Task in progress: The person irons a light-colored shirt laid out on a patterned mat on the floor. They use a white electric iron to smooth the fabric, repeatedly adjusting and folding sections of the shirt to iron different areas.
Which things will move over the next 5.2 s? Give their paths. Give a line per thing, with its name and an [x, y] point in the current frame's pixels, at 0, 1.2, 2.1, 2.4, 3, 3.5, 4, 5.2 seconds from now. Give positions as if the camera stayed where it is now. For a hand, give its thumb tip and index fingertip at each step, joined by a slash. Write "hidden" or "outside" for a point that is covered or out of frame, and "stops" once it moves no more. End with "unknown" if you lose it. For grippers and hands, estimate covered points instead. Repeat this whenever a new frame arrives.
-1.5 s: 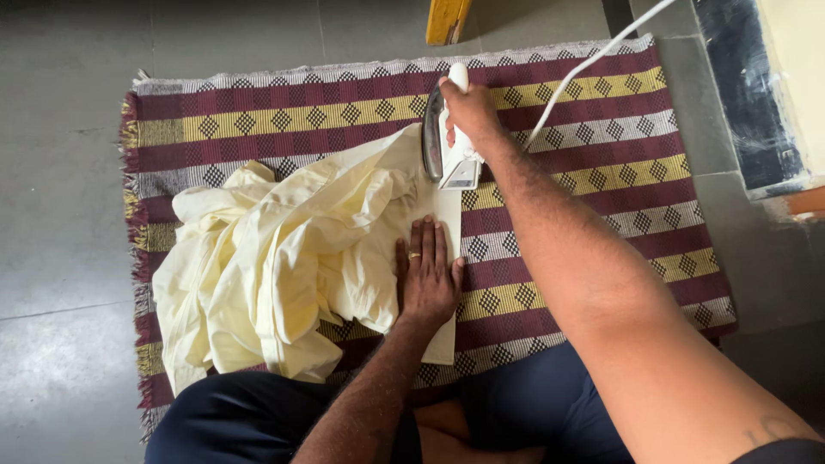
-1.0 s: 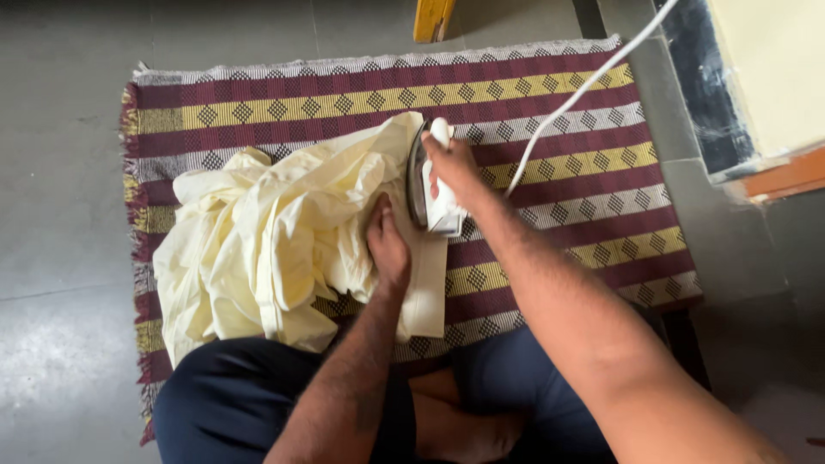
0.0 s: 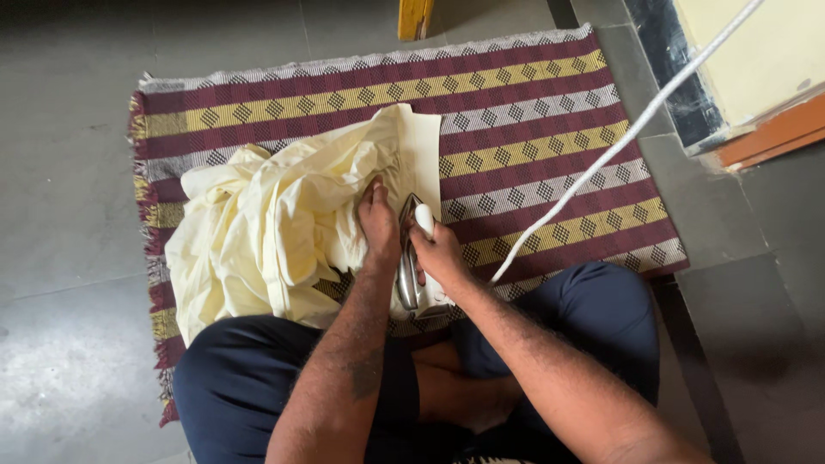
white electric iron: [423, 255] [559, 120] [566, 135] stops
pale yellow shirt: [303, 226] [303, 226] [307, 211] [303, 211] [325, 201] [126, 185] [274, 192] [262, 192]
left hand: [378, 187]/[381, 175] [411, 193]/[403, 173] [411, 168]/[412, 157] [407, 142]/[425, 107] [407, 62]/[411, 56] [229, 5]/outside [400, 83]/[400, 79] [419, 131]/[410, 137]
right hand: [412, 230]/[411, 233] [564, 140]/[570, 126] [418, 229]/[439, 219] [421, 226]/[436, 223] [414, 229]/[420, 231] [144, 238]/[158, 217] [472, 225]/[478, 209] [458, 238]/[442, 195]

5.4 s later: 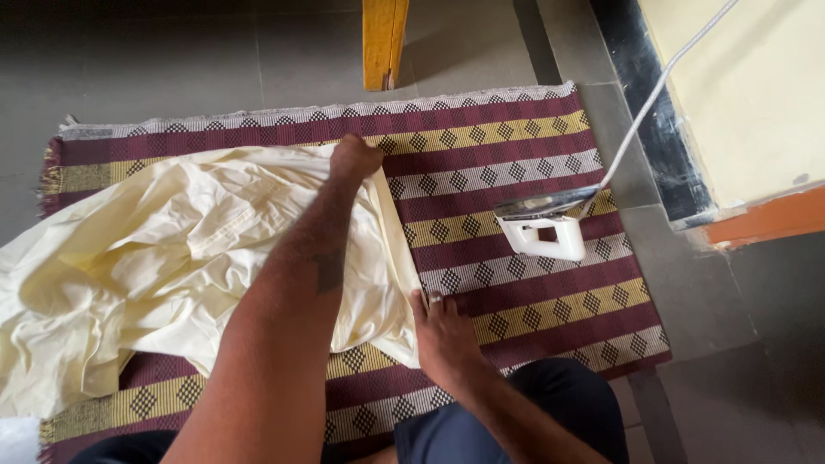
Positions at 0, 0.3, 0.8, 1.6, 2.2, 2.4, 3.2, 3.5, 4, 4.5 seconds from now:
white electric iron: [545, 224] [545, 224] [545, 224] [565, 202] [426, 263] [414, 242] [421, 283] [426, 297] [427, 291] [415, 258]
pale yellow shirt: [206, 264] [212, 262] [208, 261] [213, 261] [205, 267] [200, 269] [199, 272] [196, 277] [204, 248] [224, 270]
left hand: [375, 154]/[362, 152] [378, 145]/[365, 146] [424, 303]/[408, 289] [421, 313]/[402, 293] [423, 322]/[402, 306] [427, 332]/[406, 307] [440, 364]/[432, 355] [419, 341]/[425, 351] [388, 188]/[365, 161] [382, 165]/[372, 141]
right hand: [429, 333]/[421, 288] [435, 364]/[429, 306] [438, 364]/[435, 309] [572, 216]/[588, 197] [410, 217]/[415, 230] [398, 198]/[404, 214] [405, 238]/[417, 247] [412, 254]/[423, 256] [417, 249]/[432, 255] [404, 227]/[424, 235]

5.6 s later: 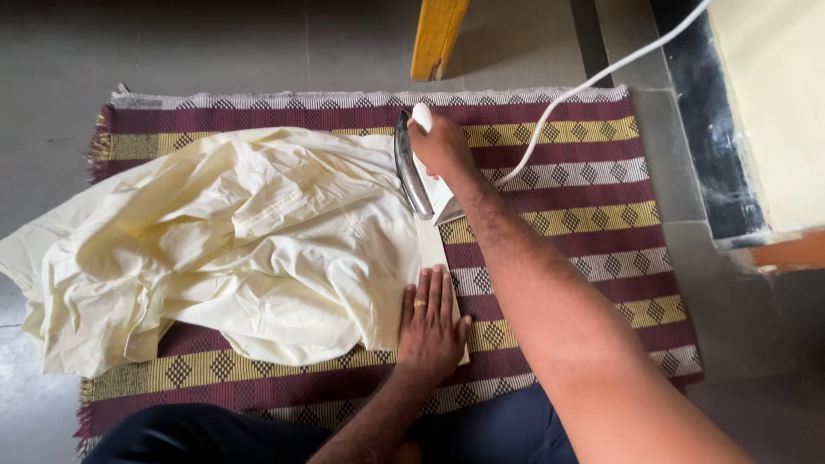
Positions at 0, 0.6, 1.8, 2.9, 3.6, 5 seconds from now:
white electric iron: [427, 168] [435, 199] [468, 316] [600, 233] stops
pale yellow shirt: [232, 247] [232, 247] [232, 247] [232, 247] [260, 247] [217, 263]
left hand: [468, 315]/[442, 272] [476, 330]/[429, 285] [443, 310]/[423, 283] [475, 323]/[458, 293] [434, 271]/[430, 247] [410, 261]/[428, 264]
right hand: [410, 122]/[418, 136] [421, 159]/[431, 168] [458, 281]/[473, 288] [594, 272]/[596, 267] [452, 275]/[460, 254] [451, 279]/[443, 259]

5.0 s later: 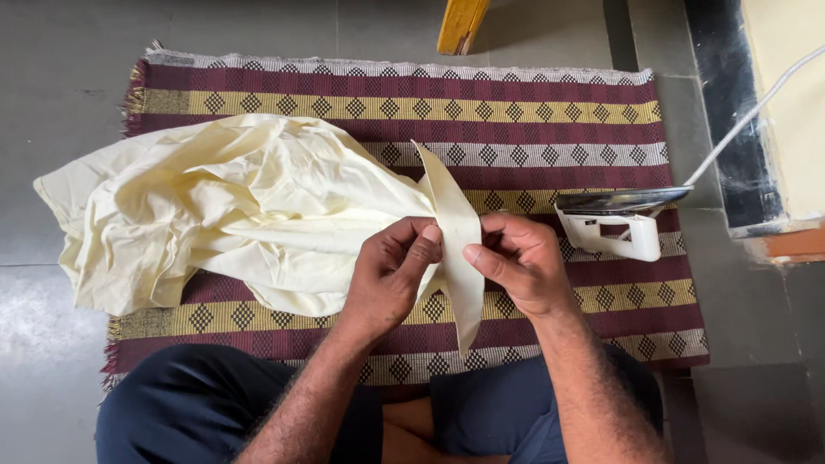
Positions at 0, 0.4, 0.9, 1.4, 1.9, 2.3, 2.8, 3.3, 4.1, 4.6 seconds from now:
white electric iron: [616, 222] [616, 222] [616, 222] [616, 222] [616, 222] [617, 221] [618, 216] [668, 237] [706, 270] [706, 270]
pale yellow shirt: [258, 217] [251, 218] [254, 235] [447, 120] [401, 210] [398, 217] [399, 210] [399, 216] [400, 215] [362, 211]
left hand: [435, 233]/[451, 239] [455, 249]/[424, 228] [404, 259]/[401, 215] outside [198, 169]/[174, 140] [205, 175]/[177, 139] [211, 182]/[185, 147] [242, 182]/[223, 146] [362, 247]/[363, 238] [95, 154]/[100, 168]
right hand: [473, 254]/[465, 236] [453, 297]/[436, 246] [428, 214]/[428, 190] unknown

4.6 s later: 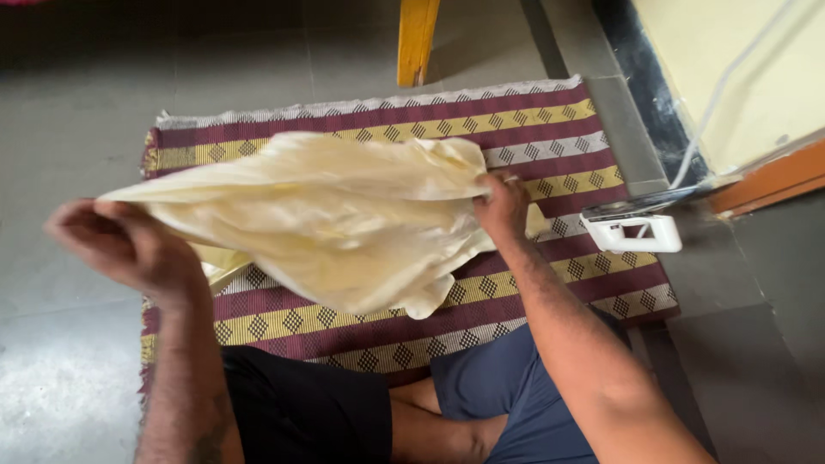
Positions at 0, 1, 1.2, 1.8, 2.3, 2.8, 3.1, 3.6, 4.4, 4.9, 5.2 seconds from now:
white electric iron: [633, 223] [633, 223] [633, 223] [633, 223] [633, 223] [633, 223] [633, 223] [633, 223] [642, 216] [626, 112] [530, 92]
pale yellow shirt: [335, 219] [331, 226] [266, 225] [333, 251] [349, 439] [304, 294] [295, 294] [301, 301] [296, 289] stops
left hand: [109, 198]/[114, 209] [114, 174]/[121, 178] [77, 164]/[78, 169] [118, 209]/[129, 208] [247, 289]/[244, 278] [280, 177]/[272, 178] [293, 197]/[287, 201] [344, 210]/[332, 207] [400, 267]/[373, 207] stops
right hand: [475, 197]/[480, 174] [450, 223]/[451, 222] [354, 235]/[357, 228] [690, 139]/[679, 139] outside [599, 153]/[609, 154] [562, 169]/[572, 149] [504, 205]/[516, 178] [640, 251]/[656, 235] [615, 128]/[614, 113] [539, 116]/[544, 93]

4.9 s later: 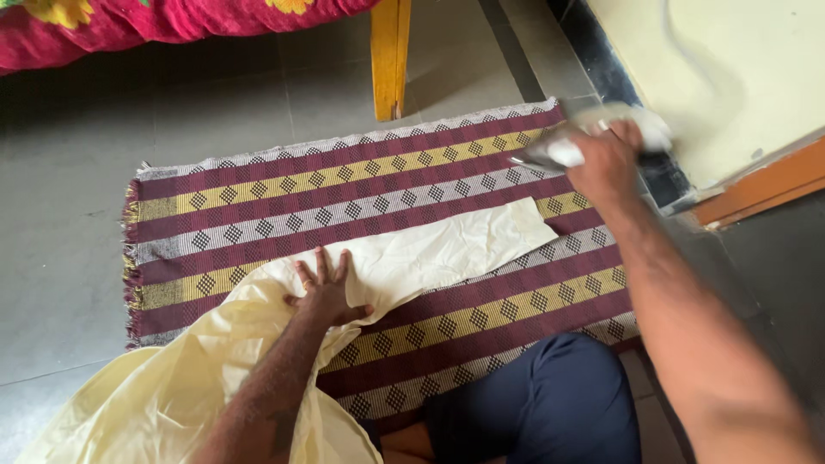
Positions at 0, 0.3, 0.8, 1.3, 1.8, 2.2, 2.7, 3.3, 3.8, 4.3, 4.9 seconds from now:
white electric iron: [586, 142] [492, 124] [476, 134] stops
pale yellow shirt: [264, 342] [264, 342] [264, 342] [287, 348] [275, 353] [258, 357] [250, 360] [254, 372] [253, 372] [253, 372] [274, 376]
left hand: [375, 312]/[346, 252] [375, 314]/[344, 251] [374, 318]/[344, 258] [323, 297]/[304, 253] [249, 266]/[244, 254] [371, 349]/[362, 327] [330, 409]/[330, 385] [334, 354]/[347, 324] [337, 358]/[342, 346] [341, 364]/[347, 344] [303, 260]/[297, 245]
right hand: [580, 155]/[577, 141] [505, 145]/[508, 122] [534, 171]/[543, 153] [550, 230]/[554, 227] [549, 230]/[553, 232] [544, 229]/[548, 229] [547, 227]/[551, 227] [550, 221]/[558, 219] [553, 217]/[561, 214] [555, 217]/[565, 210] [346, 374]/[327, 347]

